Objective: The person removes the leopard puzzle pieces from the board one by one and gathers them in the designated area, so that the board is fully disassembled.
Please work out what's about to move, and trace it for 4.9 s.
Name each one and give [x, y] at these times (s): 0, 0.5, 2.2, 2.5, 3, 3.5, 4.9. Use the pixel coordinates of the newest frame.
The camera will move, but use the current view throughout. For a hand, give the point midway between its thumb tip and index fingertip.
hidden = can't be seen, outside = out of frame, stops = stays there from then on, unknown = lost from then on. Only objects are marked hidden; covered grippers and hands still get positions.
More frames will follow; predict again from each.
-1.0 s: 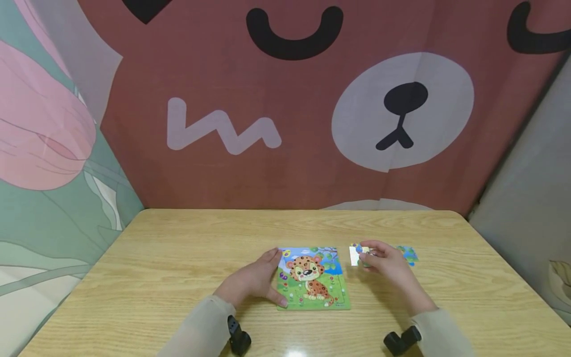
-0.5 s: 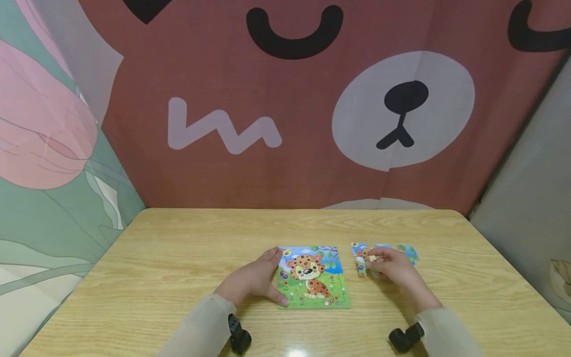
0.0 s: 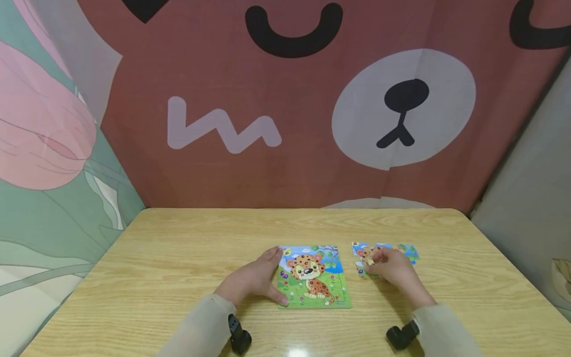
right hand: [372, 266] [374, 260] [321, 254] [314, 259] [309, 267] [308, 273] [309, 263]

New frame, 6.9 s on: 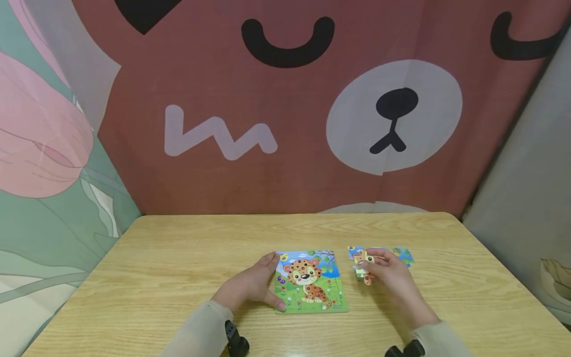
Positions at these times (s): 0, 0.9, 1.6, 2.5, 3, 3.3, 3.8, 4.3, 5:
puzzle piece with leopard nose and eye: [365, 267] [387, 271] stops
right hand: [366, 257] [389, 263] [392, 268] [380, 248] [362, 249] [350, 253] [327, 264] [320, 272] [318, 277]

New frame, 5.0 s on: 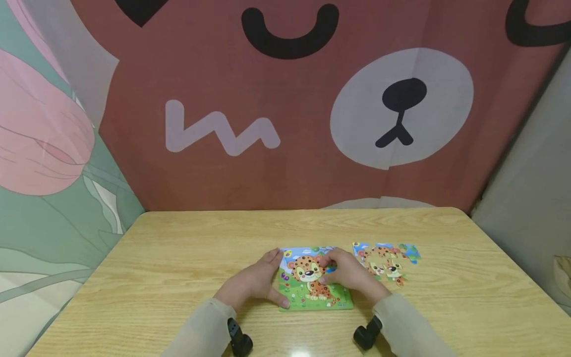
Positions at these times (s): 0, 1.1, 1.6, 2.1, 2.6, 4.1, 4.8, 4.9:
blue and green puzzle piece: [330, 271] [329, 269] [340, 265] [363, 264] [392, 264] [424, 268] stops
right hand: [322, 275] [320, 273] [330, 263] [353, 259] [380, 255] [418, 263] stops

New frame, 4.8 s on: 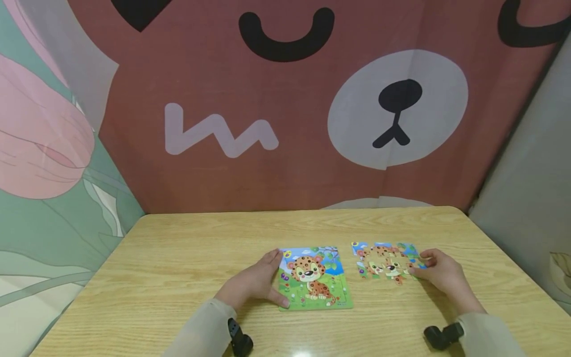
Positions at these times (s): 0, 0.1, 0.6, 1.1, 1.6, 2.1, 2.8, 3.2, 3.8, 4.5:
right hand: [419, 262] [420, 262] [422, 250] [408, 240] [388, 237] [368, 238] [336, 252] [318, 263] [300, 278] [295, 291]

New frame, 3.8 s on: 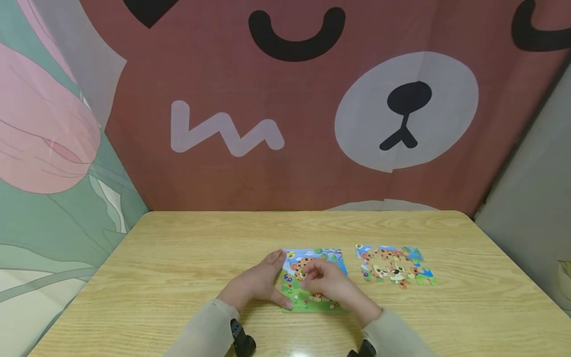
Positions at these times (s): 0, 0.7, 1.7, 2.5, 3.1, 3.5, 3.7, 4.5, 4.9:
green grass corner puzzle piece: [298, 297] [297, 294] [296, 290] [300, 288] [310, 279] [321, 274] [327, 273] [357, 279] [369, 284]
right hand: [304, 280] [298, 293] [298, 294] [302, 279] [314, 268] [325, 263] [331, 262] [359, 268] [373, 273]

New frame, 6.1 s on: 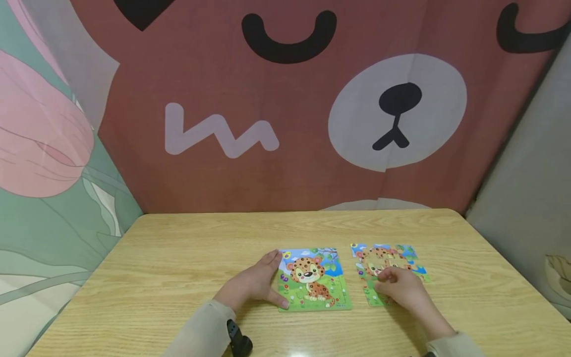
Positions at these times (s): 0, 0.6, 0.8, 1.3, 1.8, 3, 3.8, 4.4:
right hand: [380, 284] [375, 266] [370, 260] [349, 258] [327, 274] [320, 296] [324, 290] [328, 282]

